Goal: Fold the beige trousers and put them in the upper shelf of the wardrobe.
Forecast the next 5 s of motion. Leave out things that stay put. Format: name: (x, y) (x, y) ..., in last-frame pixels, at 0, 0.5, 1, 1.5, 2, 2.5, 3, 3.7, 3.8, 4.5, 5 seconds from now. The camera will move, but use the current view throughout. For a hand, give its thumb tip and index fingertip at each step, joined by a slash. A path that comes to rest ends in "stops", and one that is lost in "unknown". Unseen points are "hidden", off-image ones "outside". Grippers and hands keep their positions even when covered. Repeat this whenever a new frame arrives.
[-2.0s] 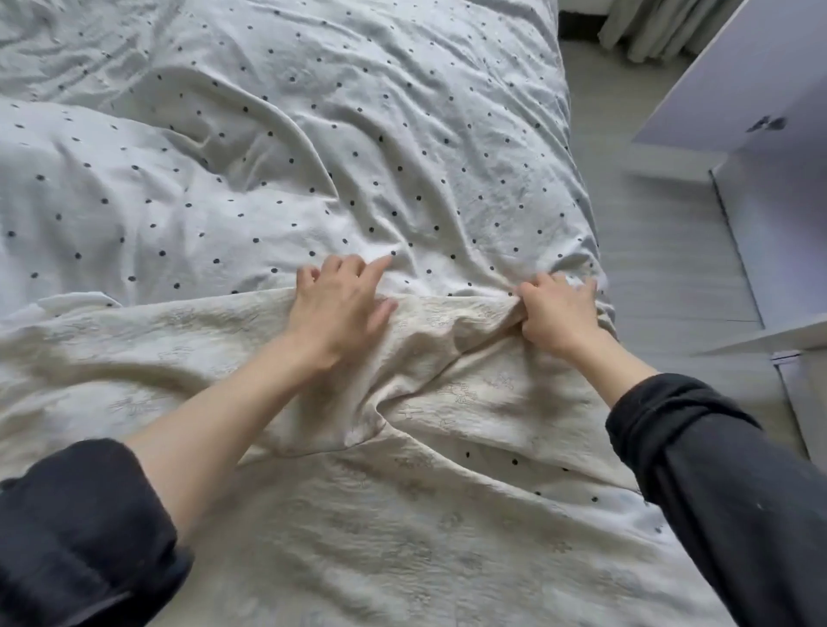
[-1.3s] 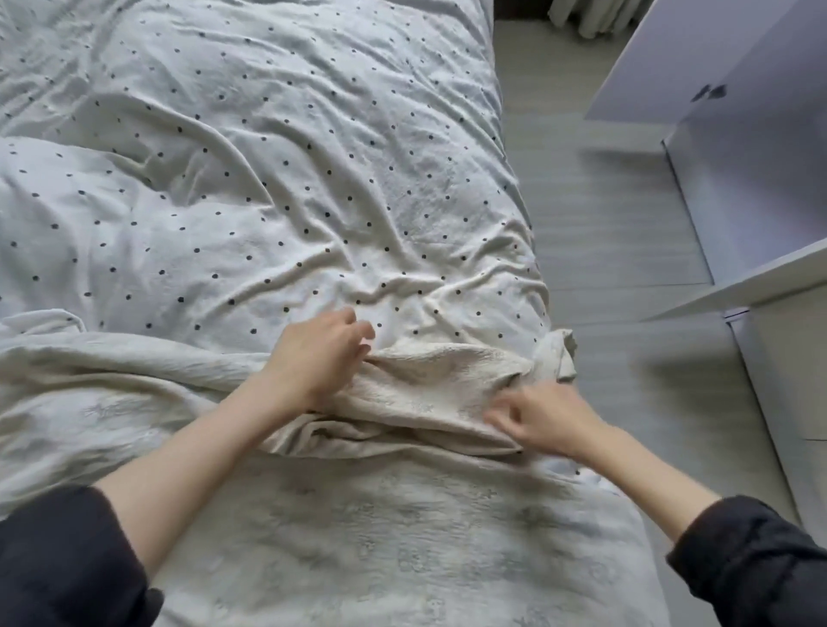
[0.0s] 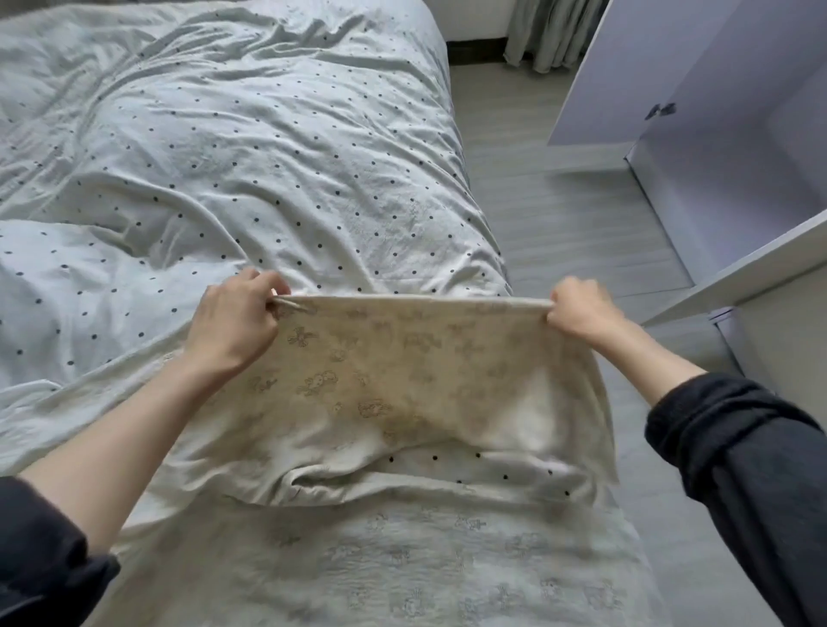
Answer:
beige trousers: (375, 440) (300, 445) (230, 443) (213, 487) (252, 507) (288, 491) (270, 418) (268, 379) (274, 377) (332, 360) (364, 352)
left hand: (263, 299)/(282, 286) (125, 388)/(112, 372) outside outside outside outside (38, 378)/(45, 364) (89, 331)/(83, 301) (138, 327)/(131, 288) (437, 345)/(409, 313) (487, 341)/(460, 308)
right hand: (555, 315)/(556, 311) (381, 432)/(392, 387) (151, 459)/(205, 448) outside/(100, 556) outside/(322, 623) outside (498, 355)/(492, 341) (404, 285)/(416, 263) (420, 303)/(431, 266) (580, 298)/(571, 303) (530, 318)/(526, 293)

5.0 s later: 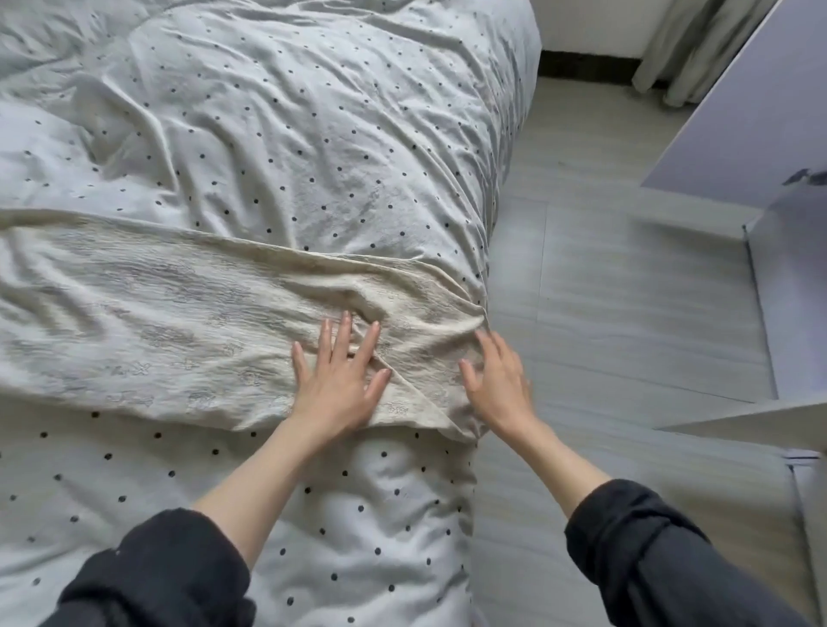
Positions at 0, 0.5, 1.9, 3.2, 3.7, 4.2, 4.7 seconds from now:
beige trousers: (233, 323) (232, 326) (100, 318) (137, 312) (106, 311) outside (124, 350)
left hand: (390, 364)/(376, 316) (382, 376)/(373, 324) outside outside outside outside outside/(19, 325)
right hand: (462, 358)/(477, 328) (443, 293)/(449, 297) outside (110, 291)/(145, 263) (28, 320)/(76, 261) outside (132, 341)/(175, 317)

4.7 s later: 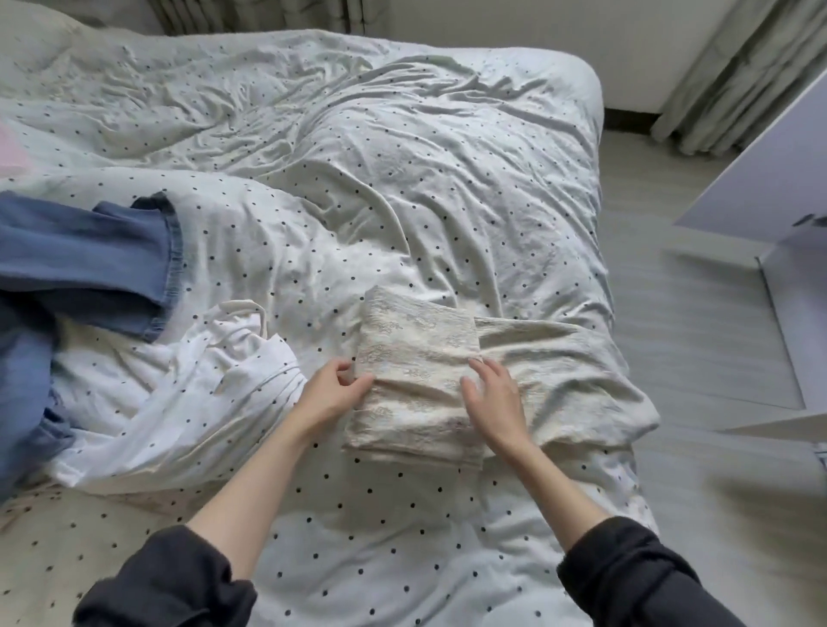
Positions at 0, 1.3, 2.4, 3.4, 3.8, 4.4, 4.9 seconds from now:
beige trousers: (452, 381) (479, 409) (551, 433) (497, 457) (471, 516) (470, 517) (512, 524)
left hand: (375, 373)/(355, 364) (444, 407)/(418, 383) (526, 371)/(504, 366) (461, 426)/(446, 429) (411, 521)/(408, 519) (422, 501)/(418, 507) (522, 536)/(523, 520)
right hand: (465, 375)/(469, 356) (478, 399)/(479, 389) (596, 435)/(599, 445) (539, 515)/(537, 514) (541, 529)/(536, 536) (554, 534)/(556, 527) (559, 498)/(504, 505)

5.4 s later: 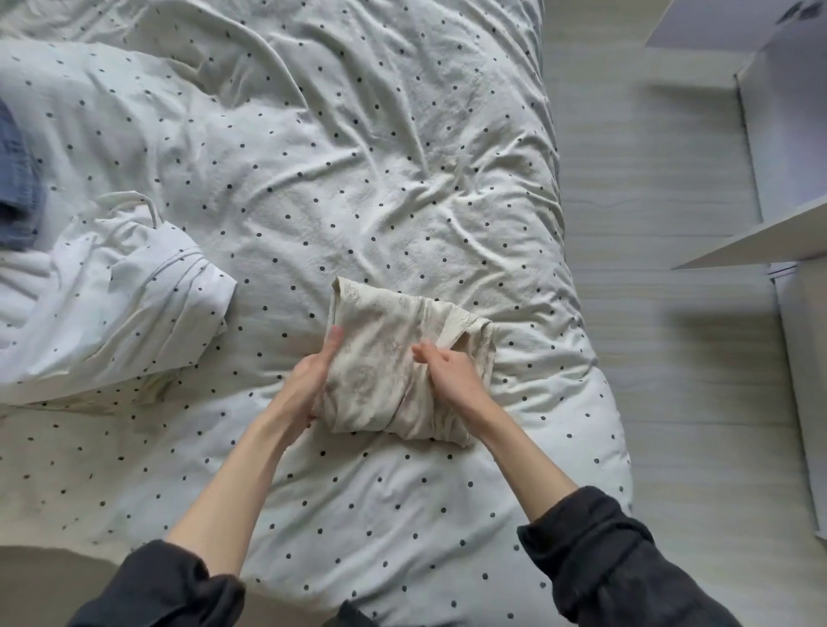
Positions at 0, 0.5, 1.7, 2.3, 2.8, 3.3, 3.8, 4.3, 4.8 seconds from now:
beige trousers: (401, 362) (407, 275) (569, 350) outside outside outside hidden hidden hidden
left hand: (348, 322)/(356, 356) (411, 299)/(417, 286) (542, 346)/(561, 227) outside/(824, 257) outside outside unknown
right hand: (422, 339)/(417, 358) (444, 287)/(410, 293) (612, 361)/(613, 346) outside outside outside unknown

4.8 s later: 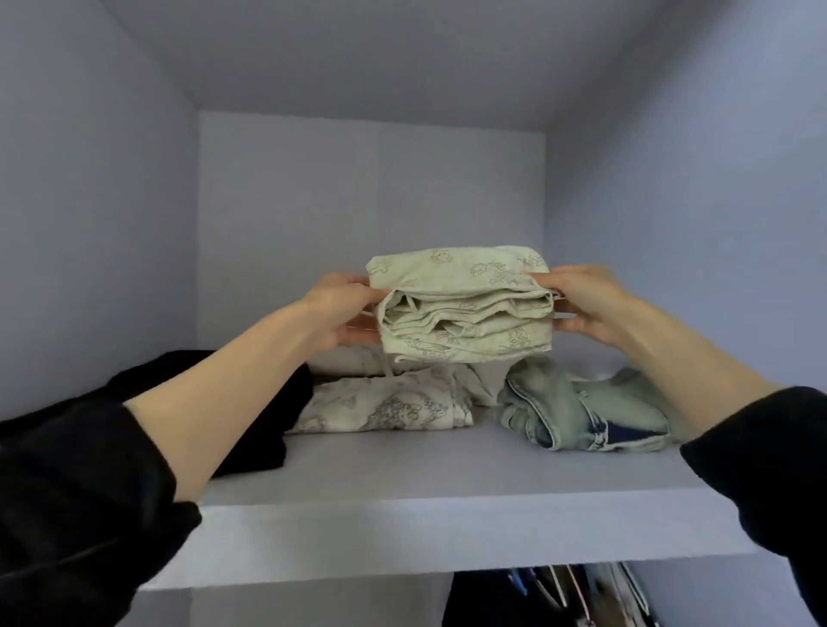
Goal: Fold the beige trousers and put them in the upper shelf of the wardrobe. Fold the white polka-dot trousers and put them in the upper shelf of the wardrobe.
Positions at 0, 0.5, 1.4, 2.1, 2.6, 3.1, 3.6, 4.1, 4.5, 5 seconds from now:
beige trousers: (461, 304) (514, 328) (527, 349) (527, 349) hidden hidden hidden hidden hidden hidden
left hand: (391, 297)/(398, 297) (460, 332)/(469, 322) (479, 322)/(497, 313) unknown
right hand: (514, 280)/(518, 284) (544, 307)/(553, 314) (567, 317)/(553, 307) unknown

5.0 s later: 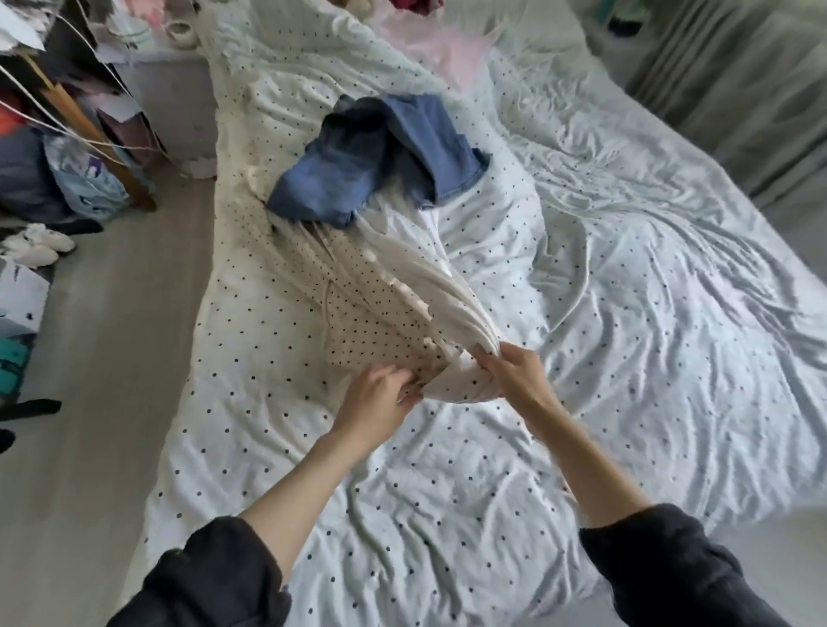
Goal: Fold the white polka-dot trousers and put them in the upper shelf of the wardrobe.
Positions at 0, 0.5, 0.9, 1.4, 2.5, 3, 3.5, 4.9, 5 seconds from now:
white polka-dot trousers: (433, 304) (577, 388) (607, 432) (553, 406) (650, 404) (755, 306) outside outside outside
left hand: (422, 389)/(414, 376) (506, 413)/(498, 367) (550, 429)/(538, 402) (468, 345)/(444, 319) (629, 276)/(613, 287) (814, 114)/outside outside outside outside
right hand: (469, 346)/(474, 369) (755, 377)/(750, 416) (711, 435)/(704, 399) (518, 320)/(520, 303) (627, 333)/(616, 341) outside/(781, 174) outside outside unknown

